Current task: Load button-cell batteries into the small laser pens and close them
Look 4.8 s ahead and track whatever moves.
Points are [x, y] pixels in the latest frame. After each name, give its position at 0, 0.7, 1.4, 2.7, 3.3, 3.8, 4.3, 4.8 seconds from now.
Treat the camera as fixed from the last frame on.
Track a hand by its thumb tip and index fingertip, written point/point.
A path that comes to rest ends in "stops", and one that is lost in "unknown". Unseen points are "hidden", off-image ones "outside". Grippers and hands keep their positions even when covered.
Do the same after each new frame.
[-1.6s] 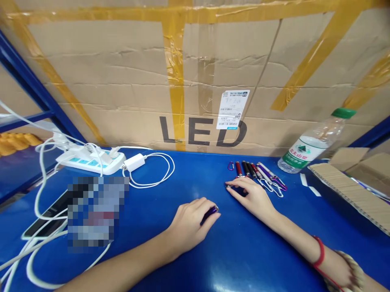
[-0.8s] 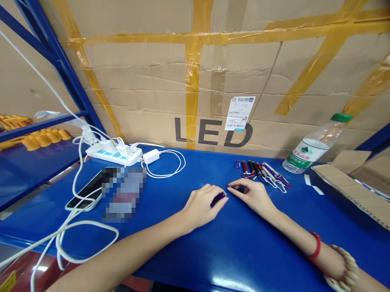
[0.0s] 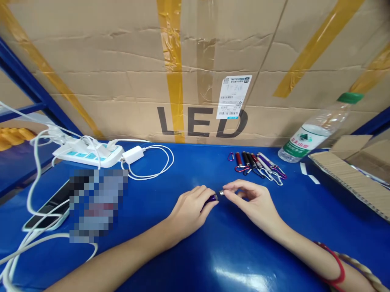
left hand: [216, 201]/[214, 199] [218, 199]/[221, 194] [216, 202]/[219, 205] [217, 203]/[218, 199] [216, 204]/[216, 202] [213, 200]/[213, 198] [212, 197]/[214, 195] [214, 197]/[216, 196]
right hand: [224, 191]/[222, 190] [221, 198]/[223, 202] [224, 199]/[225, 208] [219, 200]/[229, 207] [219, 202]/[226, 208] [219, 200]/[216, 195] [219, 182]/[216, 173] [222, 176]/[221, 163]

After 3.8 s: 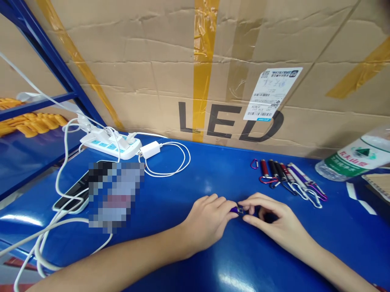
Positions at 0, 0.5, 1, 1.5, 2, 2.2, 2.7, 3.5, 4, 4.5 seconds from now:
purple laser pen: [235, 210] [233, 208] [233, 208] [231, 205] [229, 205] [225, 199] [214, 193] [222, 202] [223, 204] [228, 209]
small silver end cap: [241, 210] [239, 208] [241, 208] [240, 205] [238, 203] [232, 196] [216, 187] [227, 197] [228, 199] [237, 206]
purple carabiner clip: [254, 164] [254, 164] [254, 164] [247, 181] [240, 182] [234, 182] [232, 192] [232, 210] [233, 210] [242, 196]
left hand: [235, 213]/[233, 210] [234, 210]/[235, 207] [236, 211]/[238, 209] [235, 208]/[236, 204] [234, 207]/[235, 204] [230, 201]/[229, 203] [223, 192]/[217, 198] [231, 203]/[224, 207] [234, 206]/[225, 211] [236, 210]/[234, 209]
right hand: [243, 215]/[238, 208] [242, 192]/[238, 181] [245, 185]/[245, 170] [247, 189]/[242, 177] [243, 196]/[238, 179] [240, 203]/[232, 186] [239, 198]/[237, 199] [236, 213]/[228, 198] [239, 212]/[232, 207] [253, 203]/[244, 191]

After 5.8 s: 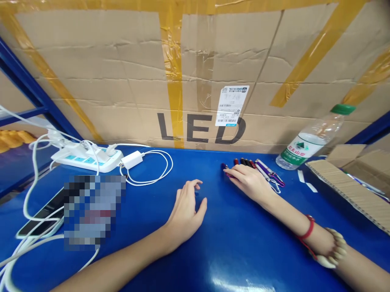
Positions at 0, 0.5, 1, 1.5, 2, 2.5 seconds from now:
purple laser pen: [224, 168] [232, 166] [231, 164] [213, 163] [182, 164] [174, 165]
purple carabiner clip: [226, 176] [228, 175] [228, 177] [218, 176] [184, 177] [173, 179]
bunch of laser pens with clips: [261, 170] [261, 170] [250, 168] [236, 171] [202, 171] [194, 174]
left hand: [203, 198]/[201, 185] [203, 199]/[205, 191] [205, 201]/[208, 193] [204, 204]/[208, 196] [201, 201]/[204, 196] [203, 206]/[209, 205]
right hand: [228, 175]/[225, 171] [228, 175]/[233, 162] [235, 167]/[250, 157] [218, 170]/[225, 157] [184, 170]/[190, 157] [193, 160]/[196, 150]

